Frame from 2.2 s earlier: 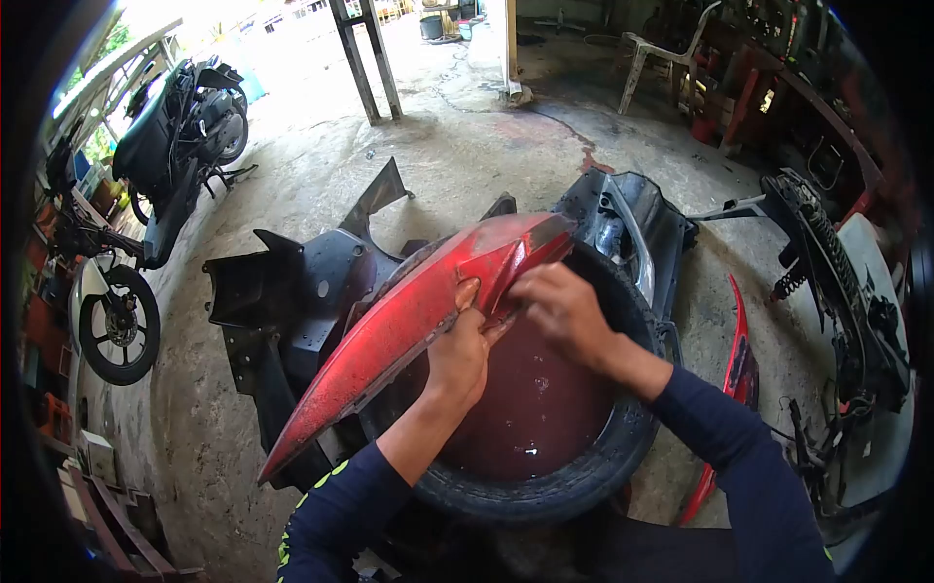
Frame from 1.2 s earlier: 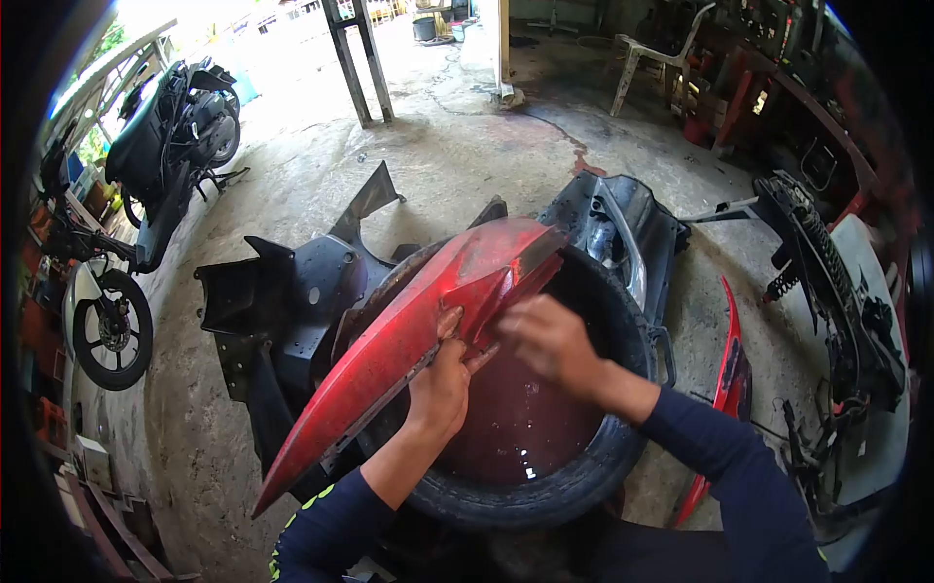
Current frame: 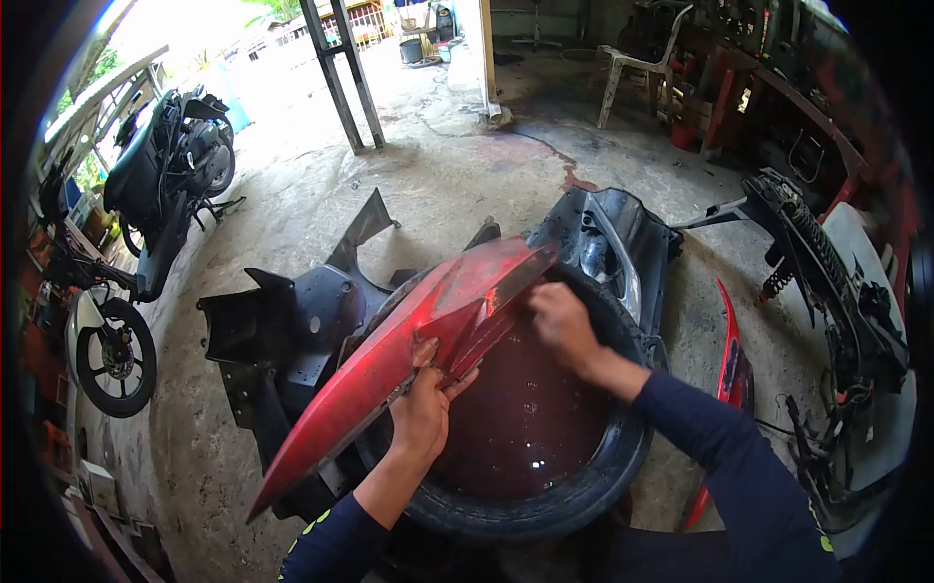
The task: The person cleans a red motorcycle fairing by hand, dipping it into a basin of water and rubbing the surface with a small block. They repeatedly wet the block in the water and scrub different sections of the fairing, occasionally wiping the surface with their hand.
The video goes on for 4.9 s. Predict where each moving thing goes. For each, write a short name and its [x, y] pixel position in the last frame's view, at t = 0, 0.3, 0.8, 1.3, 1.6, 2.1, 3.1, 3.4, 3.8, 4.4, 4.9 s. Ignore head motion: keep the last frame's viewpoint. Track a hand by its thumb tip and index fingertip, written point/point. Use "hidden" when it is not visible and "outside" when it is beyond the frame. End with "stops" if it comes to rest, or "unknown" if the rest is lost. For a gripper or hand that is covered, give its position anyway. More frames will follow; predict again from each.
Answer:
red motorcycle fairing: [400, 347] [385, 338] [388, 332] [381, 331] [386, 334] [388, 341] [368, 344] [366, 346] [367, 345] [378, 349] [376, 349]
left hand: [439, 367]/[433, 334] [424, 358]/[416, 326] [411, 358]/[407, 335] [401, 356]/[398, 334] [405, 367]/[403, 335] [412, 371]/[408, 345] [413, 359]/[411, 328] [417, 359]/[416, 327] [433, 345]/[430, 309] [444, 344]/[438, 312] [441, 351]/[434, 313]
right hand: [536, 319]/[527, 306] [525, 321]/[510, 306] [521, 318]/[511, 304] [527, 306]/[520, 295] [557, 313]/[551, 304] [535, 302]/[525, 287] [541, 298]/[533, 282] [525, 316]/[506, 299] [496, 355]/[470, 336] [496, 374]/[474, 351] [489, 385]/[461, 361]

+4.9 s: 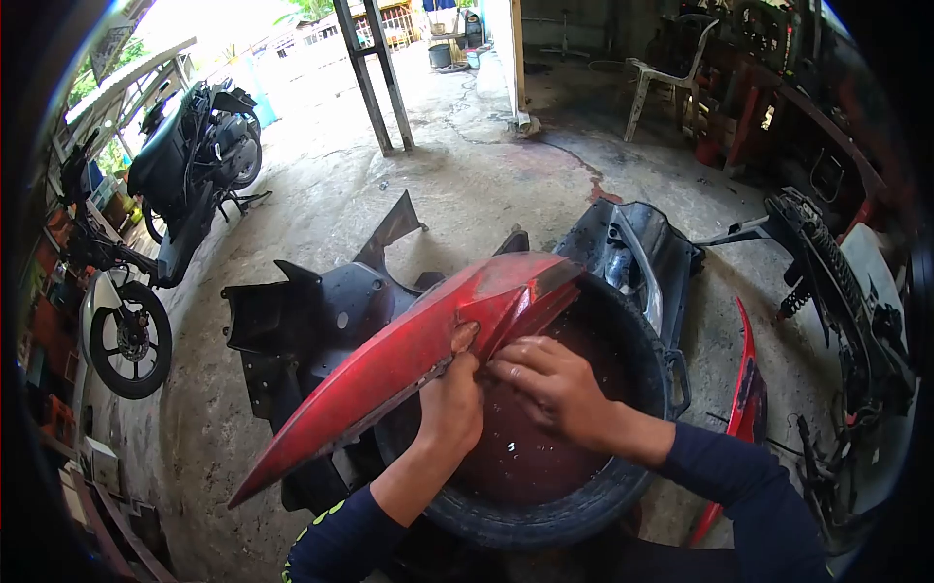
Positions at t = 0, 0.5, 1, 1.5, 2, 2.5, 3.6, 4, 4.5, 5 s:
red motorcycle fairing: [409, 347] [429, 354] [432, 351] [423, 345] [418, 339] [417, 338] [421, 344] [418, 339] stops
small dark scrubbing block: [487, 367] hidden hidden hidden [545, 323] hidden hidden hidden hidden [583, 308]
left hand: [473, 353]/[468, 315] [477, 369]/[469, 335] [465, 379]/[461, 347] [458, 372]/[453, 343] [447, 365]/[444, 339] [446, 359]/[444, 336] [453, 365]/[450, 337] [446, 361]/[445, 338] stops
right hand: [519, 387]/[495, 362] [550, 355]/[536, 335] [554, 345]/[540, 327] [566, 322]/[560, 310] [562, 330]/[552, 318] [563, 330]/[554, 314] [566, 317]/[560, 303] [552, 339]/[534, 324] [554, 336]/[534, 315] [577, 310]/[580, 298]

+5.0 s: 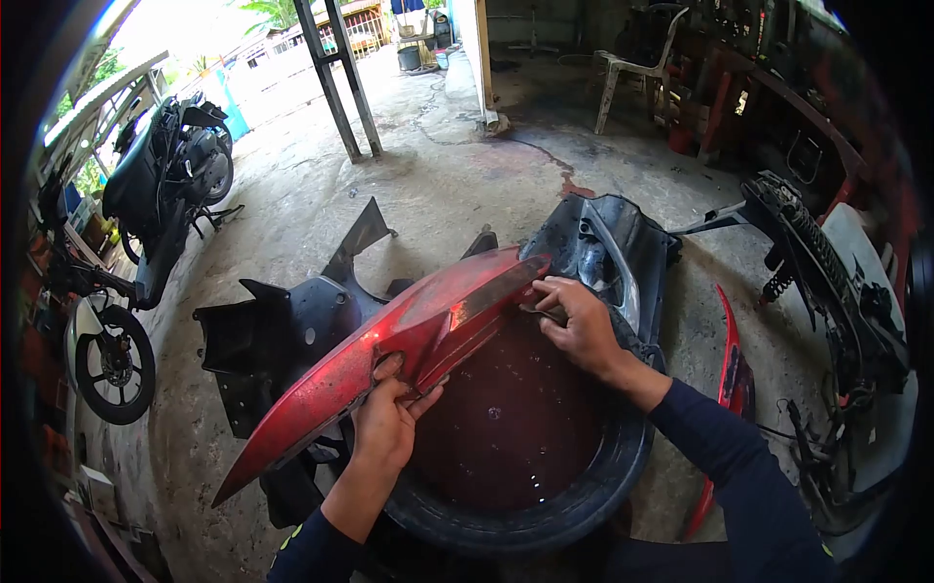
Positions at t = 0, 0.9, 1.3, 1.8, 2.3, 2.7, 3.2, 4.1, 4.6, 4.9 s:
small dark scrubbing block: [549, 310] [485, 324] [489, 333] hidden hidden hidden hidden hidden hidden hidden
left hand: [403, 376]/[400, 347] [401, 378]/[398, 345] [403, 379]/[402, 347] [408, 375]/[405, 345] [410, 370]/[402, 349] [407, 378]/[405, 349] [408, 374]/[401, 352] [412, 382]/[407, 358] stops
right hand: [543, 313]/[545, 300] [509, 335]/[488, 318] [517, 340]/[498, 330] [526, 312]/[512, 298] [526, 311]/[515, 301] [536, 300]/[525, 286] [519, 323]/[506, 313] [521, 325]/[507, 314] [512, 343]/[495, 331] [510, 338]/[499, 328]

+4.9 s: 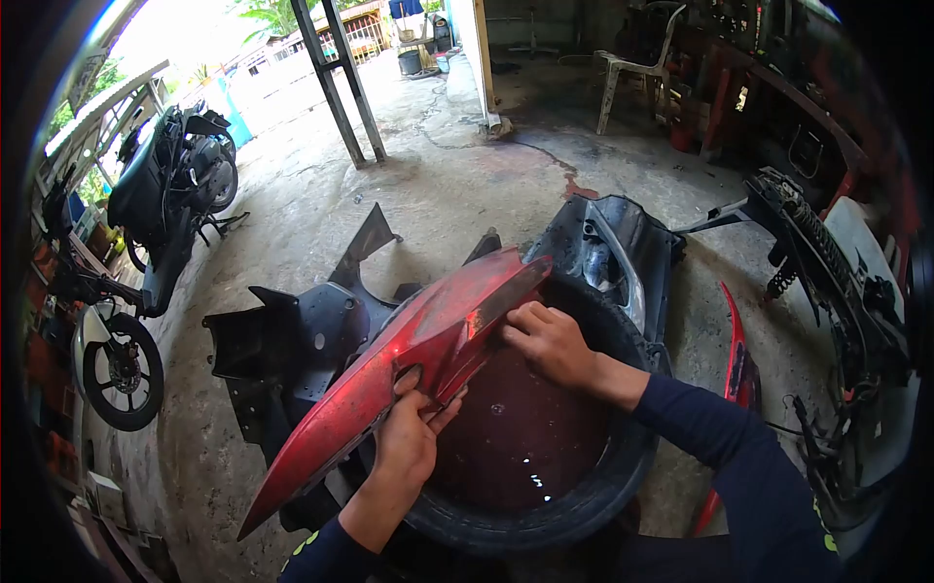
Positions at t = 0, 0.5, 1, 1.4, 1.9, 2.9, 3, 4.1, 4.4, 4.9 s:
red motorcycle fairing: [391, 364] [391, 361] [390, 363] [384, 366] [380, 367] [415, 356] [416, 354] stops
small dark scrubbing block: hidden hidden hidden [475, 370] [469, 379] hidden hidden hidden hidden [543, 364]
left hand: [423, 387]/[418, 361] [426, 391]/[421, 361] [427, 386]/[420, 359] [426, 381]/[422, 357] [428, 379]/[425, 354] [415, 397]/[415, 385] [415, 397]/[416, 388] [431, 414]/[445, 414] [472, 423]/[477, 414] [467, 386]/[474, 384]
right hand: [518, 340]/[507, 330] [526, 334]/[512, 319] [531, 324]/[519, 313] [499, 363]/[484, 352] [490, 371]/[476, 361] [566, 361]/[568, 362] [565, 368]/[568, 370] [556, 395]/[566, 395] [552, 380]/[547, 380] [537, 367]/[530, 350]

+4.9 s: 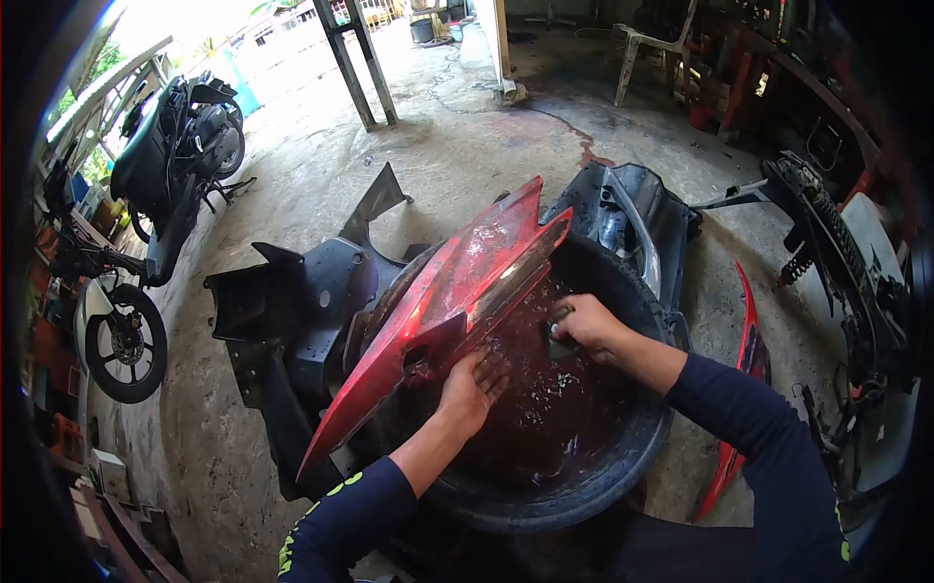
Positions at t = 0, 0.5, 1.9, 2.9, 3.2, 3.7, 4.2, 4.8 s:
red motorcycle fairing: [429, 310] [429, 310] [433, 302] [438, 250] [436, 243] [435, 260] [447, 270] [462, 309]
small dark scrubbing block: [559, 328] [565, 290] hidden hidden hidden hidden [560, 276] [543, 302]
left hand: [479, 348]/[486, 346] [518, 344]/[520, 341] [413, 381]/[381, 301] [408, 328]/[373, 266] [404, 328]/[368, 266] [402, 337]/[400, 283] [418, 357]/[380, 295] [448, 390]/[415, 306]
right hand: [552, 330]/[546, 313] [557, 299]/[550, 284] [567, 325]/[563, 309] [537, 293]/[526, 236] [536, 308]/[510, 249] [541, 302]/[503, 241] [578, 288]/[559, 265] [554, 339]/[541, 322]

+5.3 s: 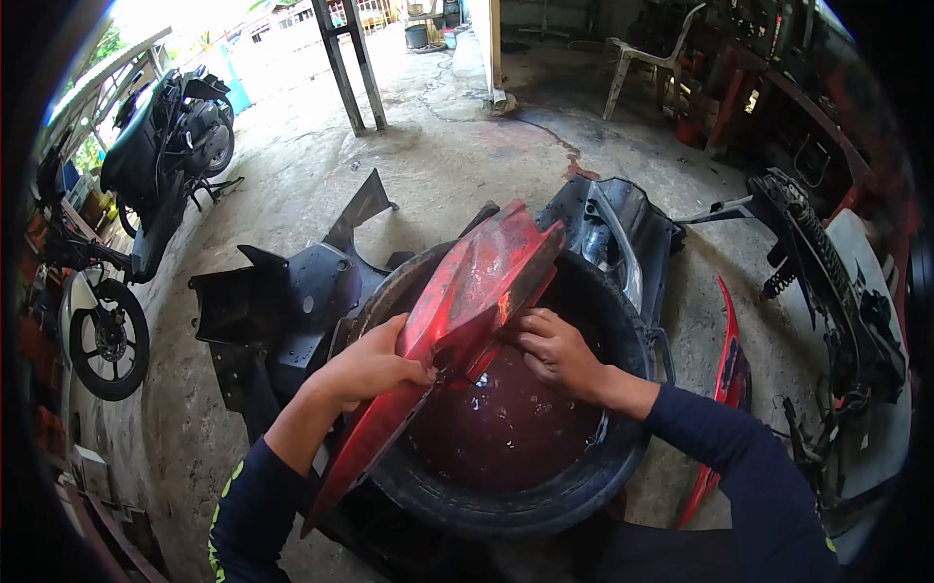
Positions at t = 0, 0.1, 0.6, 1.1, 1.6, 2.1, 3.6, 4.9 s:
red motorcycle fairing: [441, 324] [438, 329] [420, 330] [410, 327] [401, 340] [405, 333] [409, 338] [412, 331]
small dark scrubbing block: [511, 332] [529, 306] [511, 304] [471, 344] [477, 347] [482, 343] hidden hidden
left hand: [433, 372]/[432, 326] [428, 362]/[437, 336] [411, 364]/[429, 326] [443, 345]/[443, 327] [445, 361]/[443, 328] [433, 359]/[430, 330] [431, 380]/[423, 355] [421, 381]/[416, 357]
right hand: [527, 349]/[513, 337] [543, 321]/[520, 303] [522, 313]/[512, 298] [497, 357]/[479, 337] [502, 364]/[486, 348] [500, 362]/[492, 349] [526, 331]/[534, 327] [539, 301]/[538, 294]

